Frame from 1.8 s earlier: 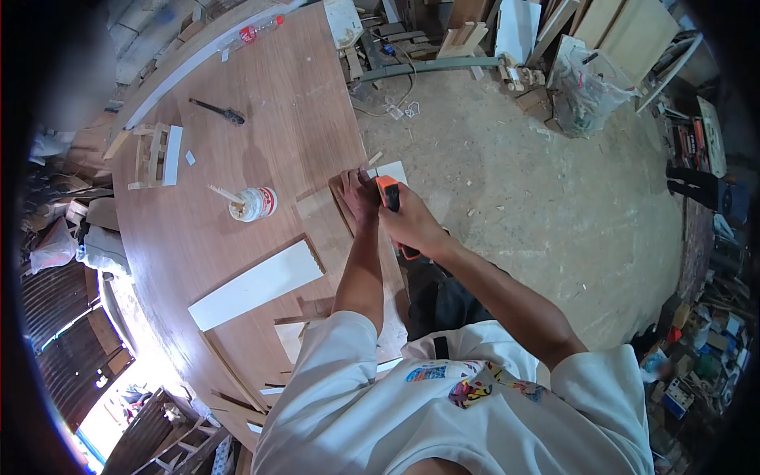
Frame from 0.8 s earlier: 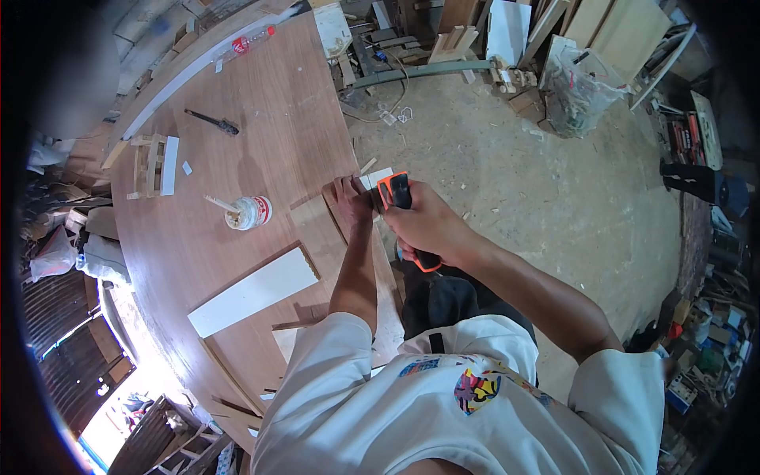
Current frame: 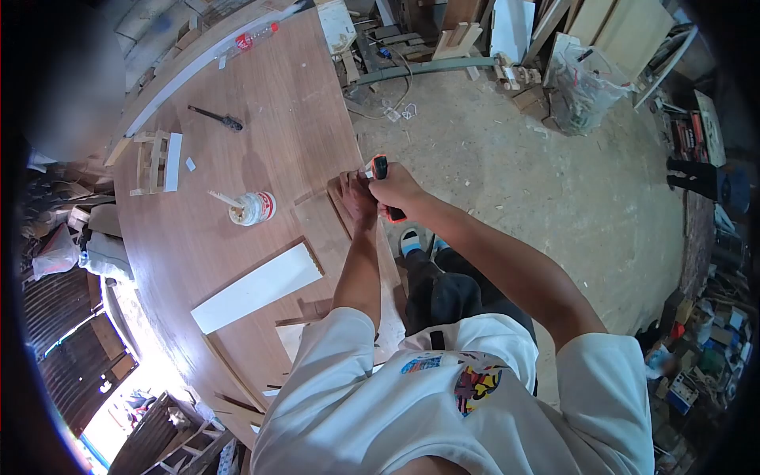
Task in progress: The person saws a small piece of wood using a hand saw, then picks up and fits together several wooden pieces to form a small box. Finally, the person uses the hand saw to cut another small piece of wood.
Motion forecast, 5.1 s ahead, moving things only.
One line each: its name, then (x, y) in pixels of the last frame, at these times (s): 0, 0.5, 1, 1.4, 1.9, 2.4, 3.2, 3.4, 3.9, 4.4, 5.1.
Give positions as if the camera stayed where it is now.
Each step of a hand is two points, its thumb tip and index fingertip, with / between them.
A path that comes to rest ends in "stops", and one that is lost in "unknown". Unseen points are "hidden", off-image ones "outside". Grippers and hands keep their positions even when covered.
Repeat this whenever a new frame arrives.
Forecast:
hand saw with orange and black handle: (380, 170) (381, 184) (381, 185) (378, 173) (394, 186) (389, 155) (378, 175) (380, 155) (376, 166) (387, 150) (374, 142)
wide white-faced wood block: (368, 175) (371, 176) (371, 176) (368, 177) (374, 176) (363, 176) (386, 171) (388, 171) (392, 169) hidden hidden
left hand: (363, 175)/(360, 174) (359, 171)/(356, 170) (362, 174)/(359, 171) (363, 174)/(360, 173) (361, 172)/(358, 171) (369, 177)/(364, 175) (370, 177)/(366, 176) (373, 177)/(366, 176) (367, 177)/(362, 175) (377, 175)/(369, 176) (379, 167)/(369, 164)
right hand: (375, 190)/(375, 189) (379, 197)/(379, 194) (376, 198)/(375, 193) (371, 194)/(374, 190) (386, 205)/(391, 204) (376, 185)/(381, 181) (368, 183)/(370, 195) (369, 182)/(372, 182) (373, 186)/(371, 182) (376, 181)/(379, 181) (364, 164)/(366, 168)

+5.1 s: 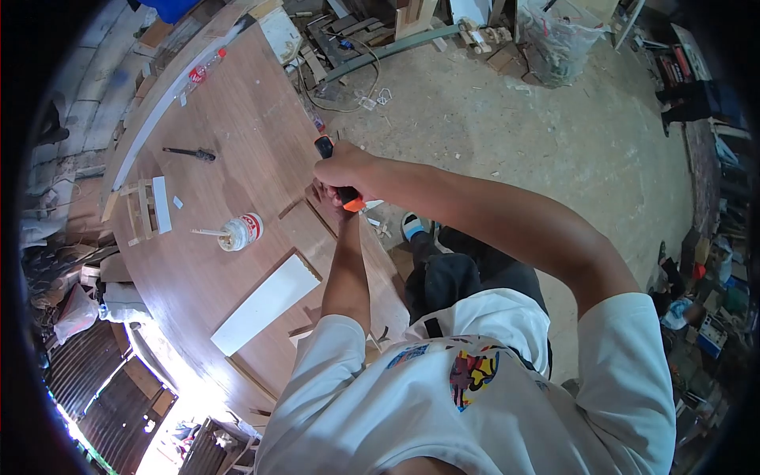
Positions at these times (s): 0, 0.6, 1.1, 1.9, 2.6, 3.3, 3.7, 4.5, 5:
hand saw with orange and black handle: (324, 148) (334, 163) (338, 165) (336, 167) (345, 176) (357, 214) (367, 216) (382, 248) (488, 163)
wide white-faced wood block: hidden (365, 165) (365, 163) (353, 169) (342, 175) (351, 187) (361, 195) (362, 184) (356, 197)
left hand: (352, 164)/(341, 163) (344, 179)/(333, 178) (348, 178)/(338, 175) (344, 175)/(339, 179) (343, 176)/(339, 179) (336, 194)/(329, 189) (361, 199)/(350, 186) (352, 181)/(342, 172) (338, 214)/(337, 198)
right hand: (320, 172)/(323, 176) (331, 185)/(332, 188) (334, 186)/(334, 188) (335, 194)/(332, 189) (339, 198)/(341, 192) (364, 245)/(364, 233) (374, 245)/(377, 234) (408, 306)/(409, 288) (498, 244)/(516, 242)

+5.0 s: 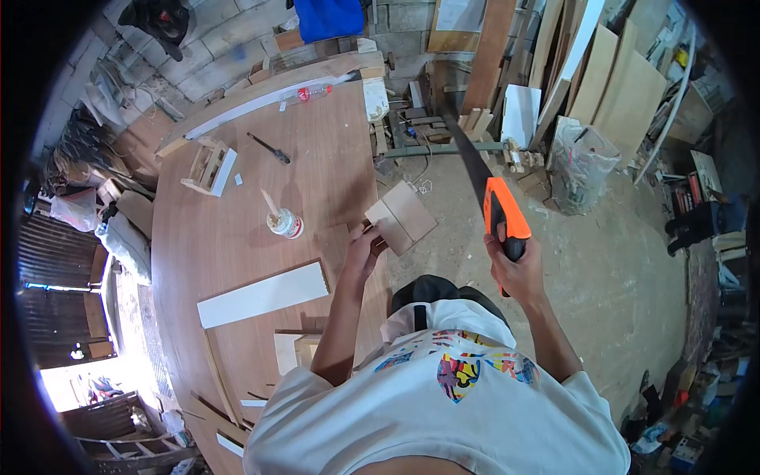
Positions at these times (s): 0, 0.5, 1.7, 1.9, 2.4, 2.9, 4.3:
hand saw with orange and black handle: (488, 188) (500, 178) (519, 180) (515, 186) (515, 198) (524, 201) (530, 201)
wide white-faced wood block: (397, 220) (455, 198) (479, 223) (484, 235) (483, 245) (489, 247) (435, 254)
left hand: (381, 225)/(382, 217) (446, 223)/(438, 213) (482, 227)/(474, 222) (482, 238)/(476, 233) (475, 249)/(474, 246) (481, 251)/(480, 245) (429, 253)/(430, 240)
right hand: (487, 240)/(498, 240) (491, 215)/(496, 204) (517, 223)/(522, 211) (520, 231)/(530, 217) (524, 244)/(533, 227) (533, 246)/(543, 230) (528, 240)/(539, 231)

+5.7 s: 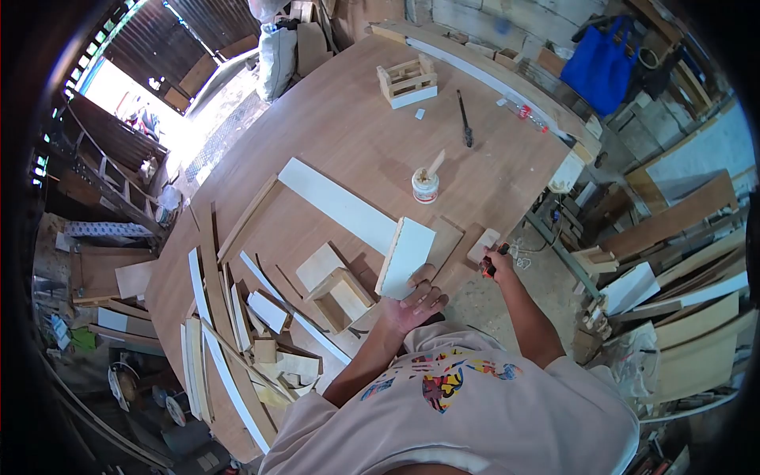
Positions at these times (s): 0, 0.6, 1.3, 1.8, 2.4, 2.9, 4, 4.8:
hand saw with orange and black handle: (492, 260) (510, 255) (515, 332) (500, 324) (482, 312) (482, 315) (485, 308) (487, 306)
wide white-faced wood block: (405, 259) (447, 238) (454, 276) (464, 285) (457, 291) (457, 290) (461, 285) (461, 285)
left hand: (400, 261)/(409, 285) (441, 233)/(448, 243) (450, 278)/(440, 269) (471, 279)/(483, 271) (466, 278)/(472, 272) stops
right hand: (483, 246)/(489, 247) (497, 255)/(503, 253) (503, 340)/(504, 337) (480, 339)/(485, 340) (454, 341)/(462, 333) (448, 346)/(458, 336) (454, 337)/(461, 331) (456, 335)/(461, 333)

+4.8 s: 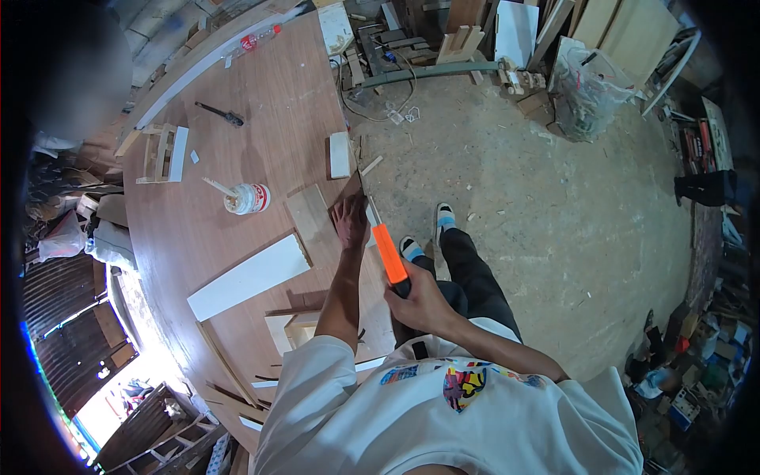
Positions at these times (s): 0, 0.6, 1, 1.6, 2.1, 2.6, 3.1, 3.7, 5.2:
hand saw with orange and black handle: (380, 232) (381, 236) (375, 229) (390, 241) (422, 225) (451, 231) (464, 228) (333, 188) (301, 173)
wide white-faced wood block: (367, 215) (369, 219) (364, 218) (371, 220) (367, 213) (366, 225) (353, 214) (346, 221) (349, 231)
left hand: (362, 205)/(360, 195) (362, 206)/(360, 194) (363, 207)/(361, 195) (362, 207)/(363, 197) (376, 210)/(364, 197) (386, 235)/(367, 207) (342, 212)/(349, 198) (315, 188)/(340, 188) (313, 204)/(356, 205)
right hand: (387, 290)/(390, 282) (388, 293)/(391, 282) (383, 295)/(386, 283) (400, 293)/(402, 286) (428, 270)/(431, 266) (449, 273)/(455, 270) (467, 302)/(479, 300) (516, 241)/(515, 235) (534, 214)/(538, 204)

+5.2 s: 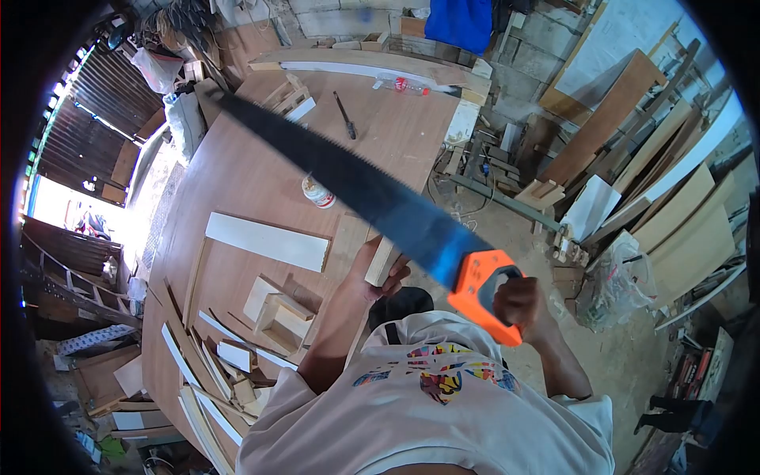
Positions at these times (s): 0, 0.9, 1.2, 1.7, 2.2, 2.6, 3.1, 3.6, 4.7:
hand saw with orange and black handle: (386, 208) (504, 184) (510, 248) (488, 260) (502, 215) (462, 222) (408, 224) (416, 222) (420, 227)
wide white-faced wood block: (384, 259) (410, 274) (415, 265) (431, 259) (435, 238) (417, 239) (400, 251) (396, 232) (392, 222)
left hand: (376, 229)/(399, 248) (396, 246)/(415, 267) (394, 240)/(406, 252) (415, 242)/(418, 247) (421, 237)/(420, 220) (395, 219)/(413, 229) (380, 220)/(400, 224) (379, 217)/(395, 218) (373, 214)/(392, 224)
right hand: (493, 321)/(499, 314) (525, 262)/(534, 265) (508, 280)/(514, 289) (488, 302)/(492, 310) (501, 313)/(513, 325) (496, 339)/(502, 341) (465, 352)/(486, 347) (465, 355)/(482, 349) (467, 361)/(483, 359)

